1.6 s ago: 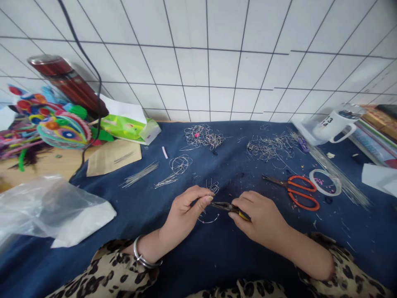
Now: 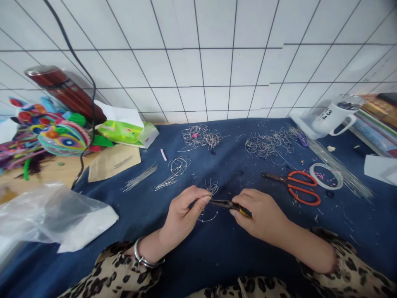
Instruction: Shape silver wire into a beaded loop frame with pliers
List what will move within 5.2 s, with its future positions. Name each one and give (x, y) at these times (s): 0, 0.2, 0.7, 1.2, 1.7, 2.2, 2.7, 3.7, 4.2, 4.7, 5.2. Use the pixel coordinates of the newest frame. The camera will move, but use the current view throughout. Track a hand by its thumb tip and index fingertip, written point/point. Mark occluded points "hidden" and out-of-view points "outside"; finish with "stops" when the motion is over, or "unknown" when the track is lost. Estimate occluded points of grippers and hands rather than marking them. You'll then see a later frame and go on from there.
beaded silver wire loop: (207, 209) (208, 209) (209, 210) (209, 212) (209, 209) (210, 209) (211, 212) (214, 218) (213, 216) stops
left hand: (207, 199)/(212, 197) (208, 200)/(213, 198) (209, 201)/(213, 199) (209, 201)/(213, 199) (207, 200)/(211, 197) (207, 202)/(213, 200) (208, 201)/(213, 198) (215, 203)/(214, 202) (214, 201)/(213, 201) (214, 202)/(214, 203) (215, 202)/(214, 205)
right hand: (235, 210)/(233, 207) (236, 210)/(234, 208) (236, 210)/(234, 210) (236, 212)/(236, 214) (237, 211)/(235, 209) (236, 211)/(235, 211) (236, 212)/(236, 212) (236, 208)/(235, 208) (237, 206)/(235, 204) (239, 205)/(239, 203) (242, 204)/(241, 204)

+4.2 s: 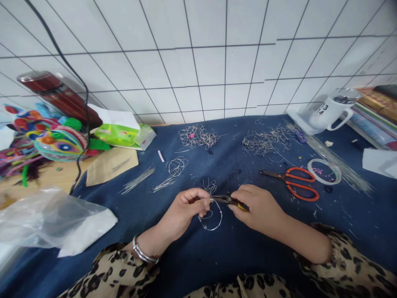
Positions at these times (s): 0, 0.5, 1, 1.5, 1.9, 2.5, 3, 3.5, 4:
pliers with black and yellow handles: (233, 201) (233, 201) (232, 201) (231, 202) (231, 203) (231, 204) (229, 208) (228, 208) (232, 203)
left hand: (211, 201)/(210, 200) (210, 201)/(211, 203) (211, 202)/(211, 204) (211, 203)/(211, 206) (211, 203)/(211, 205) (209, 207)/(210, 211) (209, 211)/(209, 214) (209, 212)/(208, 214) (211, 205)/(214, 204)

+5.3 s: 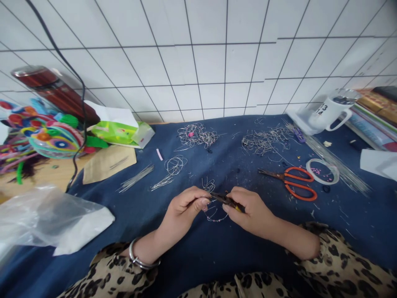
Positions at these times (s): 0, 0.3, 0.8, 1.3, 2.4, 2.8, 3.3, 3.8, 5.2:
pliers with black and yellow handles: (231, 203) (231, 203) (234, 202) (231, 208) (228, 213) (227, 214) (229, 204) (225, 209) (228, 210)
beaded silver wire loop: (216, 209) (213, 206) (215, 209) (209, 217) (204, 220) (203, 220) (209, 188) (203, 193) (206, 199)
left hand: (207, 200)/(211, 201) (202, 200)/(209, 198) (204, 204)/(212, 202) (202, 205)/(212, 201) (205, 210)/(213, 206) (204, 207)/(210, 201) (203, 200)/(197, 185) (209, 204)/(213, 195) (205, 205)/(205, 196)
right hand: (228, 207)/(232, 212) (229, 208)/(232, 211) (229, 209)/(234, 212) (230, 215)/(232, 213) (228, 219)/(232, 219) (225, 221)/(230, 222) (225, 210)/(235, 216) (220, 217)/(232, 222) (223, 221)/(225, 226)

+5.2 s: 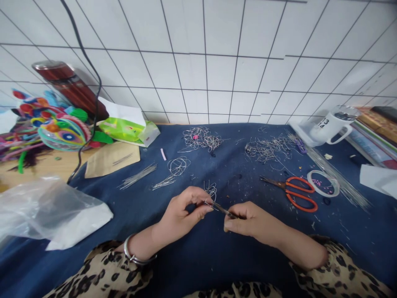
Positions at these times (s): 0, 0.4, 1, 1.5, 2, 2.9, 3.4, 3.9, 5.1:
beaded silver wire loop: (210, 202) (209, 199) (208, 204) (208, 207) (212, 207) (212, 207) (212, 207) (213, 207) (216, 213)
left hand: (208, 209)/(209, 199) (210, 205)/(209, 195) (209, 207)/(210, 199) (209, 208)/(210, 212) (209, 208)/(211, 215) (208, 207)/(211, 216) (208, 208)/(210, 216) (208, 210)/(210, 219) (210, 218)/(212, 228)
right hand: (226, 225)/(227, 231) (226, 222)/(230, 228) (226, 220)/(236, 226) (226, 220)/(232, 226) (230, 218)/(233, 219) (235, 212)/(235, 208) (236, 212)/(238, 214) (236, 213)/(238, 214) (238, 220)/(240, 219)

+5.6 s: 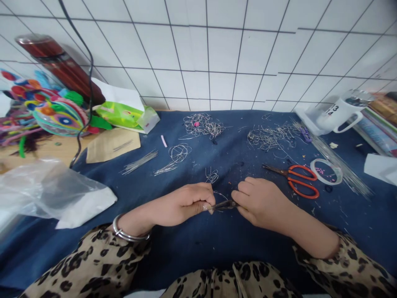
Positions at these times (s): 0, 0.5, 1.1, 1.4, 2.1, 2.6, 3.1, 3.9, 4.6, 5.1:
pliers with black and yellow handles: (233, 204) (225, 190) (218, 185) (219, 182) (221, 178) (222, 177) (221, 177) (221, 178) (221, 176) (232, 167)
beaded silver wire loop: (217, 202) (206, 193) (200, 179) (202, 178) (205, 171) (205, 171) (205, 171) (206, 172) (206, 172) (212, 180)
left hand: (211, 203)/(212, 215) (204, 190)/(203, 201) (200, 176)/(198, 185) (201, 175)/(202, 183) (201, 168)/(202, 174) (202, 169)/(203, 175) (202, 168)/(204, 175) (200, 169)/(204, 175) (202, 169)/(204, 175) (209, 174)/(211, 180)
right hand: (239, 204)/(240, 202) (230, 188)/(234, 190) (223, 179)/(226, 182) (223, 179)/(227, 182) (220, 180)/(225, 183) (223, 180)/(226, 180) (225, 179)/(228, 179) (227, 179)/(228, 181) (226, 179)/(227, 179) (225, 178)/(221, 176)

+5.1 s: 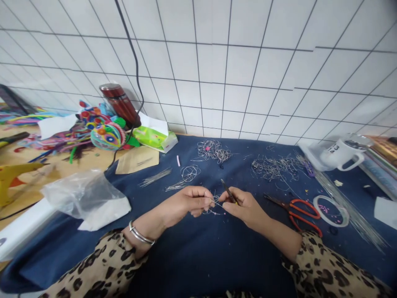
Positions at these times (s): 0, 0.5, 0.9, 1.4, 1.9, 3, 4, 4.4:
pliers with black and yellow handles: (232, 195) (231, 193) (227, 197) (225, 204) (239, 193) (236, 195) (238, 197) (236, 202)
beaded silver wire loop: (214, 204) (212, 207) (212, 211) (210, 215) (200, 206) (201, 211) (205, 214) (201, 217)
left hand: (213, 199)/(214, 205) (209, 189)/(214, 199) (209, 193)/(212, 204) (209, 198)/(209, 207) (201, 189)/(198, 201) (204, 199)/(201, 207) (205, 204)/(206, 207) (201, 208)/(202, 211)
right hand: (225, 205)/(222, 202) (224, 200)/(225, 203) (221, 204)/(224, 208) (220, 209)/(224, 213) (237, 198)/(239, 194) (238, 198)/(243, 199) (240, 200)/(244, 202) (236, 206)/(242, 206)

